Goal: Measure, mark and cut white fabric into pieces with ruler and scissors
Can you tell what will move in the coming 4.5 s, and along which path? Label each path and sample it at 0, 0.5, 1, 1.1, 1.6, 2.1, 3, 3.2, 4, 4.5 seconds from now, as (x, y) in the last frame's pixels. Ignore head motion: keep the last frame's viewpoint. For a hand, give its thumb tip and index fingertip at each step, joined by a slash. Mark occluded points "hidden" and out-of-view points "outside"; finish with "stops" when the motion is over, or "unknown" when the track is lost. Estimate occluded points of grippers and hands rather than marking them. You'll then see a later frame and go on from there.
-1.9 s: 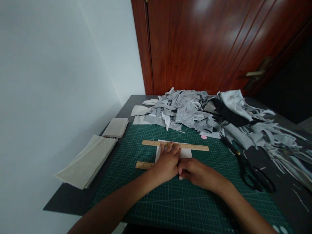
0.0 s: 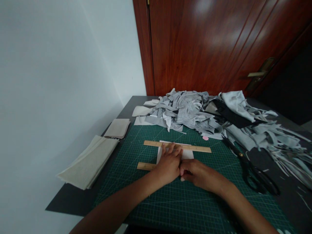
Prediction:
left hand: (184, 165)/(184, 150) (185, 165)/(184, 151) (184, 164)/(184, 150) (184, 164)/(184, 151) (184, 165)/(184, 151) (183, 164)/(184, 151) (182, 161)/(183, 152) (181, 158)/(182, 151) (189, 167)/(184, 152) (192, 170)/(184, 152)
right hand: (185, 177)/(182, 180) (185, 177)/(182, 180) (185, 177)/(182, 181) (185, 177)/(182, 181) (185, 177)/(182, 181) (185, 177)/(182, 180) outside (159, 160)/(159, 162) (203, 139)/(204, 134) (207, 133)/(205, 131)

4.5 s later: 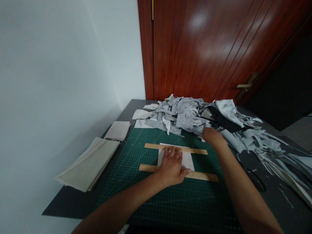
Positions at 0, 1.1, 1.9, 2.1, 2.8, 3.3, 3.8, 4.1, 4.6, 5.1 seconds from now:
pink tailor's chalk: (203, 140) (160, 143) (164, 144) (168, 144) (178, 145) (186, 145) (189, 147) (190, 141) (188, 138) (194, 140)
left hand: (191, 171)/(183, 154) (194, 177)/(186, 154) (197, 184)/(185, 151) (197, 184)/(185, 151) (199, 184)/(184, 152) (198, 184)/(184, 152) (199, 184)/(184, 152) (199, 184)/(184, 153) (197, 184)/(183, 152) (196, 182)/(185, 152)
right hand: (203, 136)/(201, 135) (161, 142)/(158, 143) (166, 143)/(165, 146) (169, 144)/(167, 146) (179, 146)/(178, 146) (186, 145)/(185, 146) (190, 142)/(188, 145) (192, 139)/(189, 141) (187, 137)/(188, 139) (197, 139)/(195, 135)

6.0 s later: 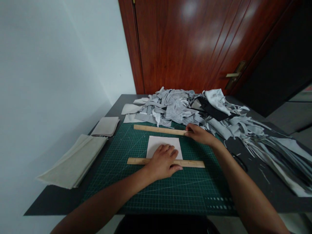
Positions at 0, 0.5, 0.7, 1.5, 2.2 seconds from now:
wooden ruler: (161, 130) (181, 114) stops
wooden ruler: (166, 162) (167, 163) (165, 161) (136, 136) (136, 137)
white fabric square: (164, 150) (164, 150) (164, 150) (170, 156) (169, 152)
left hand: (183, 169)/(178, 154) (183, 169)/(177, 163) (176, 161)/(179, 159) (149, 132)/(151, 132) (164, 158)/(166, 146)
right hand: (186, 134)/(186, 133) (196, 127)/(195, 124) (194, 126)/(194, 123) (180, 151)/(169, 146) (200, 130)/(201, 128)

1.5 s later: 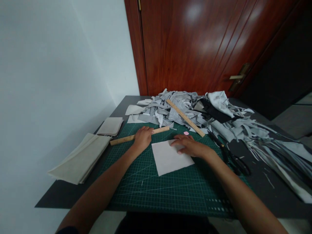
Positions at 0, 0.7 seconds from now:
left hand: (152, 132)/(154, 132) (166, 158)/(168, 147)
right hand: (182, 151)/(172, 147) (202, 132)/(203, 130)

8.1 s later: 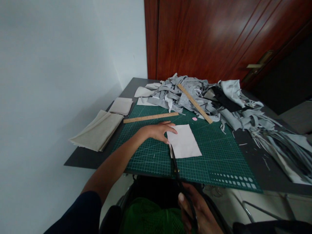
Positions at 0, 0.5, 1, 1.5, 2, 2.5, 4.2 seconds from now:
white fabric square: (183, 140) (183, 141) (183, 141) (183, 141) (184, 141) (184, 141) (190, 155)
black tailor's scissors: (178, 178) (178, 178) (178, 179) (179, 176) (177, 168) (177, 168) (184, 182)
left hand: (168, 145)/(177, 134) (169, 145)/(176, 135) (169, 145)/(176, 135) (168, 144)/(176, 135) (166, 144)/(176, 135) (166, 143)/(176, 134) (172, 150)/(183, 144)
right hand: (180, 192)/(178, 185) (180, 193)/(180, 184) (180, 194)/(178, 185) (181, 188)/(178, 186) (178, 177)/(178, 174) (178, 179)/(178, 176) (190, 197)/(187, 193)

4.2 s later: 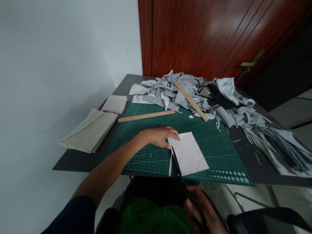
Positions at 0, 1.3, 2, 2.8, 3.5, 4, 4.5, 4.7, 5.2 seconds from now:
black tailor's scissors: (181, 181) (181, 180) (181, 180) (180, 180) (180, 176) (179, 172) stops

